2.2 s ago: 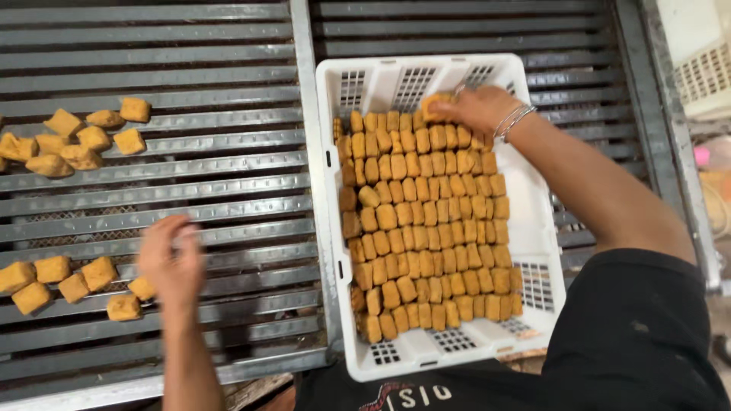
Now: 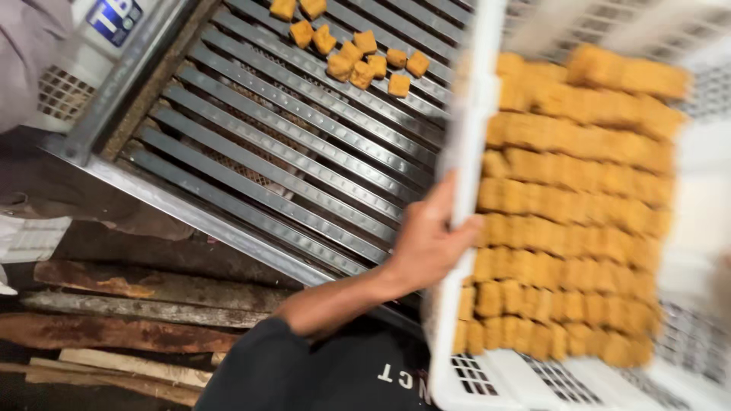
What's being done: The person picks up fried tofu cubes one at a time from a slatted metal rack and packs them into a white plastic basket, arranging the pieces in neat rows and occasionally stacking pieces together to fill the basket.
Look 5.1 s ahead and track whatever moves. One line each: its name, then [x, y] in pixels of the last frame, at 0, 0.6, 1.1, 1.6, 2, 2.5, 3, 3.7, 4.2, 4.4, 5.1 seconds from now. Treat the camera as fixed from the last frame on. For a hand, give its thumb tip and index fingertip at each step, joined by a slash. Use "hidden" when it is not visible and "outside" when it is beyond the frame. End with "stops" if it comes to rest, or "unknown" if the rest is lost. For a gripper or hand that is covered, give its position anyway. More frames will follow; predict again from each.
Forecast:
white plastic basket of tofu: [583, 205] [280, 179] [280, 191] [268, 198] [265, 196] [241, 202] [279, 176] [327, 127] [330, 135] [330, 138] [335, 138]
stack of fried tofu cubes: hidden hidden hidden hidden [466, 293] [466, 293] [466, 293] [466, 293] [473, 295] [478, 262] [489, 222]
left hand: [478, 218]/[471, 166] [259, 258]/[211, 229] [288, 295]/[233, 282] [255, 297]/[203, 286] [195, 286]/[170, 250] [158, 309]/[127, 275] [237, 262]/[193, 223] [207, 91]/[222, 78] unknown
right hand: [696, 263]/[693, 258] [384, 92]/[386, 86] [317, 26]/outside [352, 71]/[340, 48] [412, 109]/[412, 79] [334, 127]/[316, 104] [436, 159]/[441, 158] [390, 273]/[397, 251] [462, 290]/[484, 289] [470, 266]/[492, 266] [476, 238]/[497, 222]

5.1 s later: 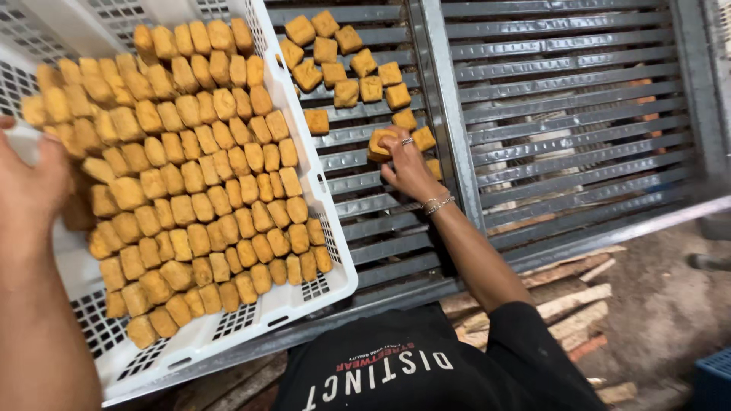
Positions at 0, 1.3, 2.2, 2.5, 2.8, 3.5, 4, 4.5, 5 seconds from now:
white plastic basket of tofu: [183, 183] [168, 171] stops
stack of fried tofu cubes: [384, 144] outside hidden hidden hidden hidden hidden hidden hidden
stack of fried tofu cubes: hidden hidden hidden hidden hidden hidden hidden [400, 177] [388, 161]
left hand: [51, 139]/[17, 123] [89, 103]/[76, 87] [58, 29]/[55, 46] [66, 68]/[55, 52] [42, 55]/[35, 55] [63, 37]/[46, 25] [72, 50]/[54, 39] [67, 50]/[55, 38] [73, 49]/[60, 39]
right hand: [384, 164]/[389, 139] [285, 17]/outside [141, 47]/[103, 41] [164, 62]/[135, 52] [423, 25]/[417, 21] [313, 88]/[322, 55] [307, 133]/[309, 100] [412, 192]/[417, 180] [390, 173]/[399, 161]

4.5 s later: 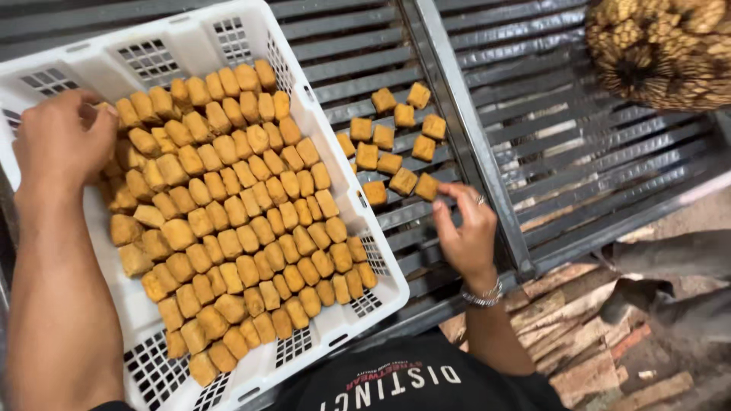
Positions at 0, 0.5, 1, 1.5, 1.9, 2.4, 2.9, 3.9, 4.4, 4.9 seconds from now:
stack of fried tofu cubes: [427, 186] [408, 174] [410, 147] [398, 156] [401, 149] [380, 107] [402, 68] [306, 298] [293, 294] hidden
left hand: [107, 112]/[95, 103] [112, 110]/[99, 103] [111, 110]/[98, 102] [115, 113]/[100, 104] [115, 114]/[101, 106] [117, 117]/[100, 105] [118, 117]/[104, 104] [291, 305]/[288, 292] [300, 305]/[280, 291] [305, 319]/[283, 295]
right hand: [441, 199]/[444, 187] [411, 185]/[419, 173] [406, 162]/[418, 145] [397, 175]/[404, 152] [392, 168]/[403, 144] [376, 136]/[382, 103] [382, 94]/[411, 52] [344, 287]/[297, 299] [312, 303]/[306, 278] [398, 115]/[400, 98]

